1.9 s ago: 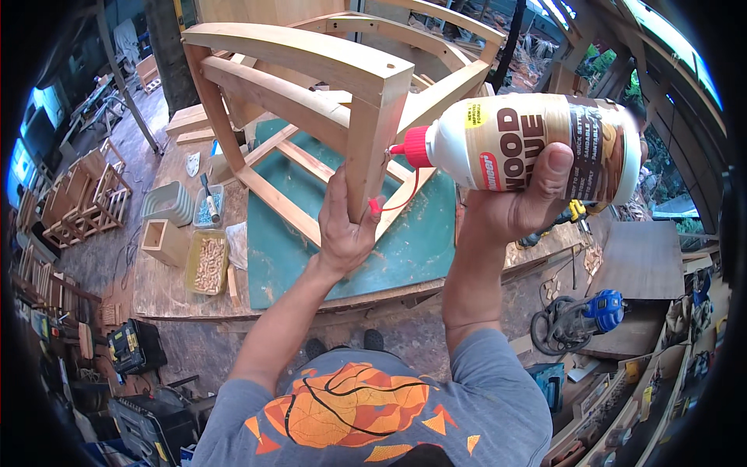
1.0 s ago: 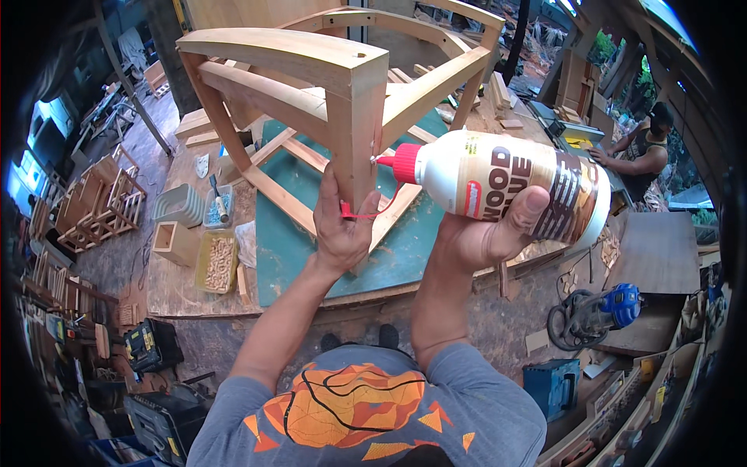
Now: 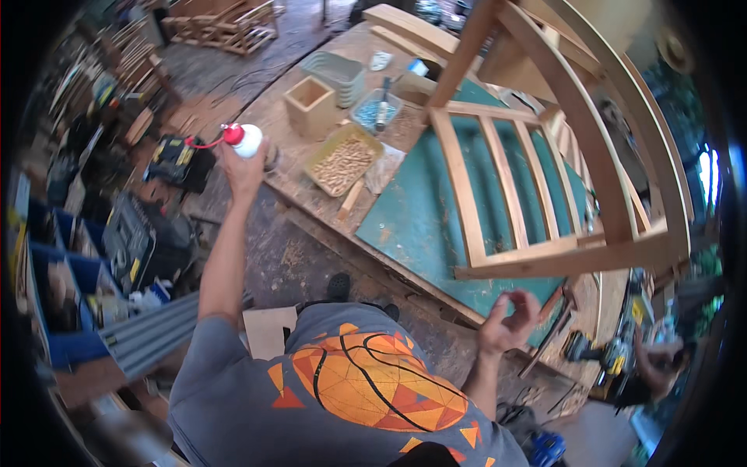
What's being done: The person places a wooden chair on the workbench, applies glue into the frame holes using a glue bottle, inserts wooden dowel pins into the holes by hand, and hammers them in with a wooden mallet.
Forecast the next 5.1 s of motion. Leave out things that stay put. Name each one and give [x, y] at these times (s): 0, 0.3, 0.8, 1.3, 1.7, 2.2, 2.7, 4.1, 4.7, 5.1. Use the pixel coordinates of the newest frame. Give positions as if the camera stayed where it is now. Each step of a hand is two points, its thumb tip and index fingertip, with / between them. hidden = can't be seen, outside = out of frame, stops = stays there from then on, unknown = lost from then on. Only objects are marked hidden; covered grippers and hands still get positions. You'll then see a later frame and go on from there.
wooden chair frame: [560, 152] [560, 152] [574, 185] [575, 171] [560, 159] [561, 170] [572, 184] [572, 184] [594, 167] [611, 181]
wood glue bottle with red cap: [250, 146] [259, 133] [267, 133] stops
left hand: [262, 144]/[234, 133] [275, 126]/[246, 111] [496, 284]/[496, 229] [428, 134]/[413, 104] [445, 135]/[416, 98] [462, 199]/[455, 171] [338, 155]/[335, 151] [487, 262]/[497, 237] [519, 207]/[524, 175] [518, 188]/[523, 153]
right hand: [503, 300]/[527, 293] [630, 270]/[659, 266] [636, 235]/[643, 215] [580, 226]/[620, 200] [597, 342]/[616, 327] [603, 286]/[606, 294] [534, 334]/[545, 335] [640, 232]/[651, 223] [662, 126]/[654, 115] [656, 133]/[649, 123]

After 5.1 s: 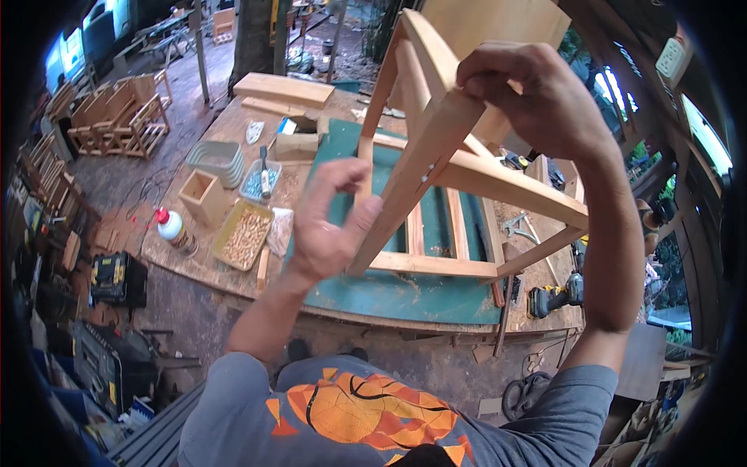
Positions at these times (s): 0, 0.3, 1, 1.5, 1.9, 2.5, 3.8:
wooden chair frame: [461, 152] [461, 152] [461, 152] [461, 152] [461, 152] [476, 158] [481, 149]
wooden dowel pin: [459, 88] [479, 77] stops
wooden dowel pin: hidden hidden hidden hidden [380, 243] [430, 175] [436, 173]
left hand: [370, 198]/[363, 167] [226, 204]/[225, 198] [252, 224]/[247, 222] [295, 251]/[298, 250] [322, 250]/[328, 248] [376, 186]/[380, 189] [364, 220]/[378, 216]
right hand: [472, 81]/[467, 77] [547, 84]/[539, 35] [486, 272]/[500, 240] [357, 289]/[358, 268] [372, 257]/[375, 247] [424, 187]/[435, 182] [381, 254]/[400, 227]

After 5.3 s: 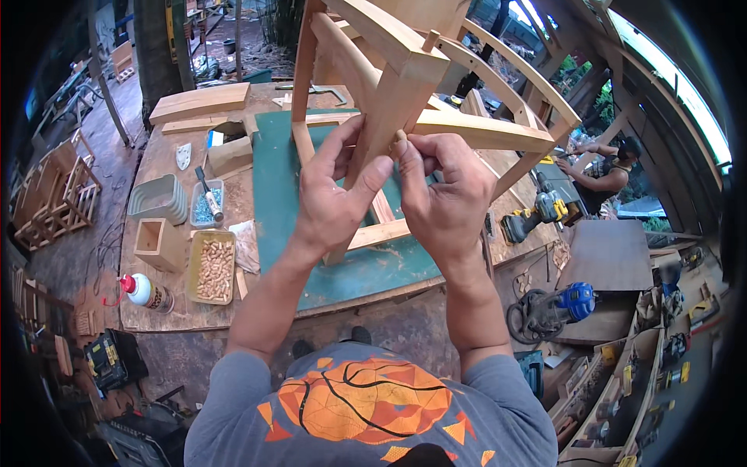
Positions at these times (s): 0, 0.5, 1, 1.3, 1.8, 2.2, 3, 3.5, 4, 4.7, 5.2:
wooden chair frame: [420, 105] [417, 107] [410, 108] [459, 139] [467, 126] [475, 125] [459, 124] [440, 118] [441, 123] [438, 108] [427, 107]
wooden mallet: [499, 213] [499, 213] [499, 213] [499, 213] [478, 220] [485, 211] [449, 237] [427, 245] [424, 268] [461, 240] [473, 246]
left hand: [391, 166]/[368, 121] [384, 145]/[377, 123] [382, 153]/[376, 129] [369, 141]/[360, 116] [386, 148]/[351, 118] [387, 141]/[347, 118] [362, 174]/[349, 138] [364, 183]/[354, 150] stops
right hand: [405, 149]/[411, 148] [400, 141]/[413, 138] [397, 148]/[410, 141] [422, 163]/[446, 130] [480, 250]/[488, 237] [486, 249]/[493, 237] [433, 261]/[439, 242] [381, 238]/[381, 224] [380, 242]/[387, 218] [413, 240]/[421, 215] [448, 223]/[458, 198]

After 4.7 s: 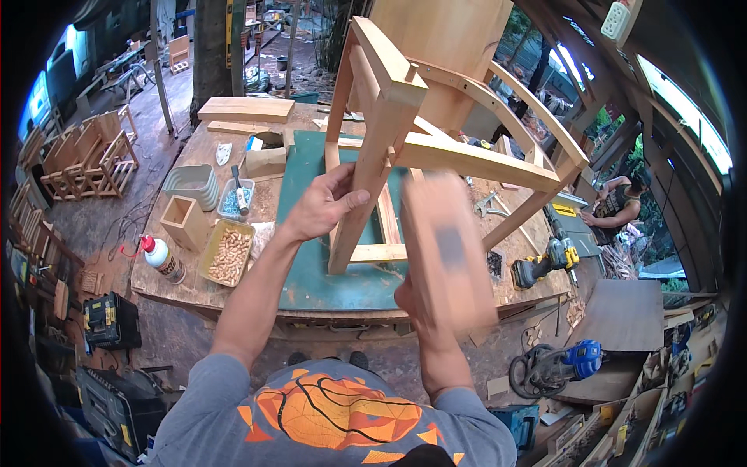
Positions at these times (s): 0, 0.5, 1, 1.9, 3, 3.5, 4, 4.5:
wooden chair frame: [438, 134] [425, 133] [402, 121] [415, 137] [456, 160] [436, 160] [451, 162] [413, 186]
wooden mallet: [447, 255] [459, 264] [494, 148] [419, 24] [616, 270] [498, 245] stops
left hand: [367, 195]/[367, 166] [368, 193]/[369, 167] [366, 192]/[365, 167] [367, 197]/[370, 171] [373, 196]/[351, 162] [365, 173]/[328, 148] [328, 190]/[290, 182] [266, 135]/[248, 129]
right hand: [402, 248]/[410, 226] [440, 241]/[450, 217] [489, 208]/[501, 174] [510, 47]/[499, 24] [578, 272]/[582, 266] [493, 265]/[499, 254] [510, 233]/[490, 226] [408, 297]/[416, 287]

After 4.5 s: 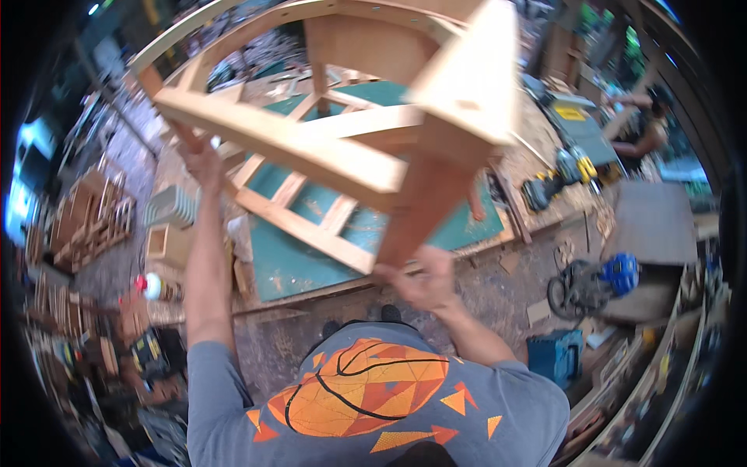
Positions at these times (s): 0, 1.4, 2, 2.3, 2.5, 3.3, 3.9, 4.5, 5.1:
wooden chair frame: [350, 134] [321, 126] [232, 114] stops
wood glue bottle with red cap: [160, 287] [160, 287] [162, 298] [178, 313] [150, 320] hidden outside outside outside
left hand: [195, 143]/[179, 145] [252, 213]/[237, 204] [178, 294]/[164, 292] [162, 305]/[199, 284] [173, 335]/[217, 304] [262, 302]/[266, 275] [282, 295]/[279, 280] stops
right hand: [371, 271]/[380, 255] [467, 140]/[468, 141] [351, 277]/[361, 257] [205, 343]/[181, 305] [184, 361]/[160, 297] unknown

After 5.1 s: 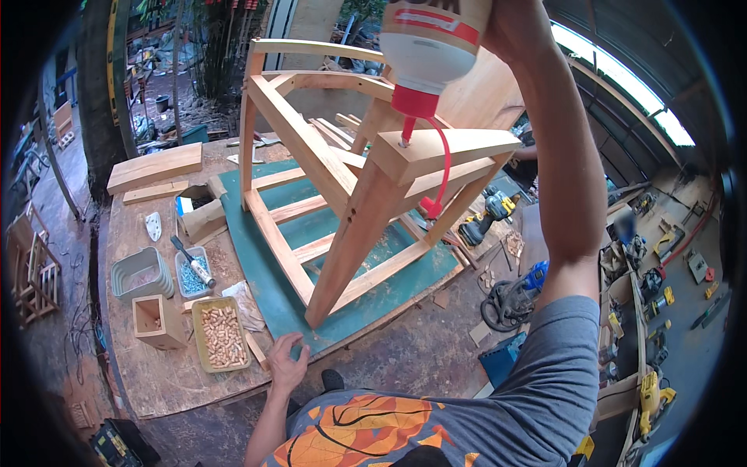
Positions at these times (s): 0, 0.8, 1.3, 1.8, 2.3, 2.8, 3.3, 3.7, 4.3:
wood glue bottle with red cap: [432, 41] [202, 186] [235, 181] [238, 182] [207, 202] [238, 190] [248, 364] [144, 393] [145, 369]
right hand: outside [158, 163]/[205, 47] [183, 197]/[206, 103] [199, 188]/[206, 117] [165, 207]/[173, 124] [207, 201]/[212, 133] [260, 421]/[230, 427] [253, 374]/[238, 360] [228, 336]/[229, 335]

